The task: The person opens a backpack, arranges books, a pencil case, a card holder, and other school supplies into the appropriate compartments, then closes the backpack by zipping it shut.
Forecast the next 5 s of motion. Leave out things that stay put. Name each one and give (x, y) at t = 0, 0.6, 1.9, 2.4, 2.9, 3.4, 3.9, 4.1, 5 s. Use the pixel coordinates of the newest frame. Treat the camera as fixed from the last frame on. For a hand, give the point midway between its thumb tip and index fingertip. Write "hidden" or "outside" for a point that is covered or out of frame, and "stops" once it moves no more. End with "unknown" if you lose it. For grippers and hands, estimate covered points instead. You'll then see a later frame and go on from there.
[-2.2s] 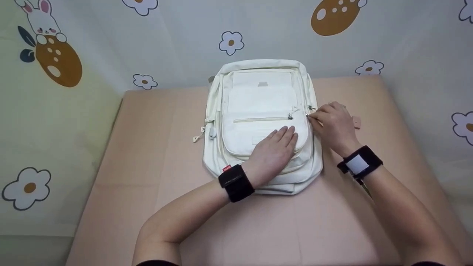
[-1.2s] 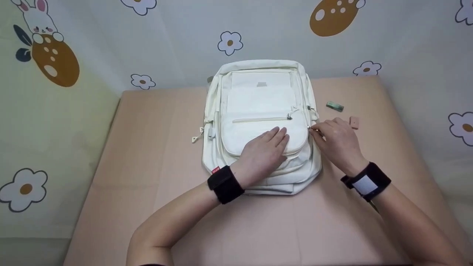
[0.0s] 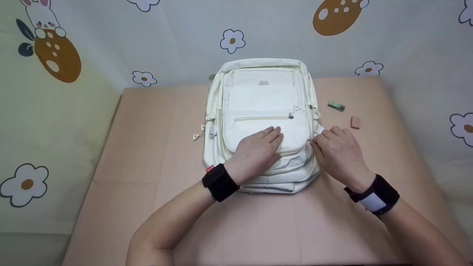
left hand: (278, 147) (276, 147) (263, 149) (262, 150) (253, 150) stops
right hand: (311, 145) (310, 148) (301, 159) (293, 160) (294, 161) (293, 162) (280, 164) (268, 165) (280, 156)

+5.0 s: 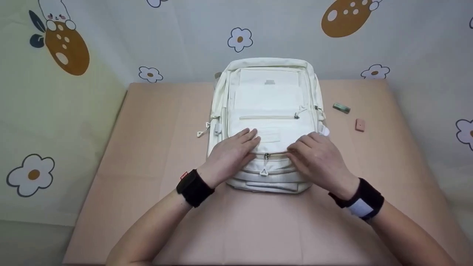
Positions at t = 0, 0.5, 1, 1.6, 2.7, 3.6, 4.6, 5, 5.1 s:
left hand: (255, 149) (255, 149) (255, 151) (258, 159) (233, 157) (235, 159) (222, 148) (220, 141) (220, 141)
right hand: (285, 155) (290, 151) (290, 150) (290, 150) (290, 151) (265, 153) (258, 157) stops

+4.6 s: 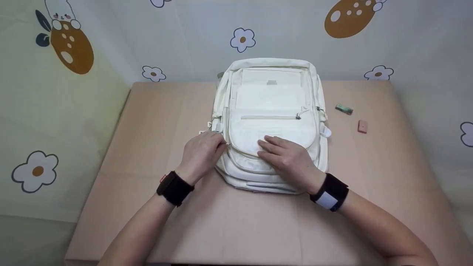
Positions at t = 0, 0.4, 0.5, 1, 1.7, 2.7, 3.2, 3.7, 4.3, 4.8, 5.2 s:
left hand: (223, 148) (221, 141) (221, 141) (221, 141) (220, 131) (223, 120) (232, 135) (230, 138) (228, 117) (230, 100) (231, 91)
right hand: (259, 157) (259, 157) (259, 156) (246, 152) (246, 154) (246, 155) (246, 154) (256, 154) (305, 128) (310, 109) (309, 97)

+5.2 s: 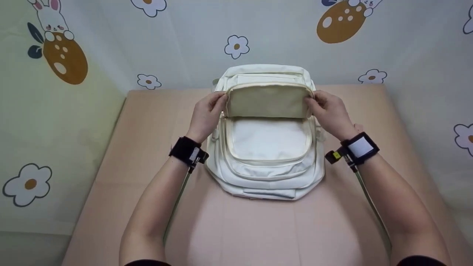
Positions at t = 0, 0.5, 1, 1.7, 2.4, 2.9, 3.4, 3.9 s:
pink eraser: (358, 127) hidden hidden hidden (356, 109) (281, 119) (265, 129) (267, 129)
right hand: (303, 103) (298, 95) (299, 96) (353, 126) (349, 110) (282, 125) (265, 134) (270, 132)

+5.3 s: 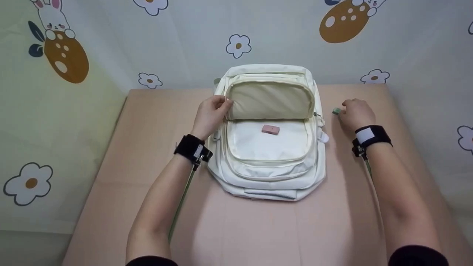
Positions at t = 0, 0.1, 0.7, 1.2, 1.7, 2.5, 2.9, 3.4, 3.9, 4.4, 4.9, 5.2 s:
green eraser: (338, 112) (338, 111) (338, 110) (339, 73) (276, 109) (264, 137) (268, 138) (268, 138) (268, 138) hidden hidden hidden
left hand: (229, 104) (229, 104) (229, 104) (229, 104) (229, 104) (229, 105) (229, 106) (229, 108) (232, 120) (236, 144) unknown
right hand: (340, 112) (339, 113) (340, 111) (335, 75) (274, 110) (265, 144) (285, 103) (306, 99) (310, 111) (309, 135) (307, 151) (306, 152)

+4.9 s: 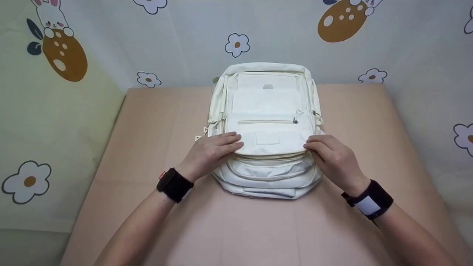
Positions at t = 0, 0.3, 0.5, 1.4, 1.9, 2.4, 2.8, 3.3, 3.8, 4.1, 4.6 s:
right hand: (305, 149) (305, 150) (305, 152) (285, 151) (257, 157) (256, 158) (256, 159) (256, 159) (256, 159) (258, 159) (280, 155)

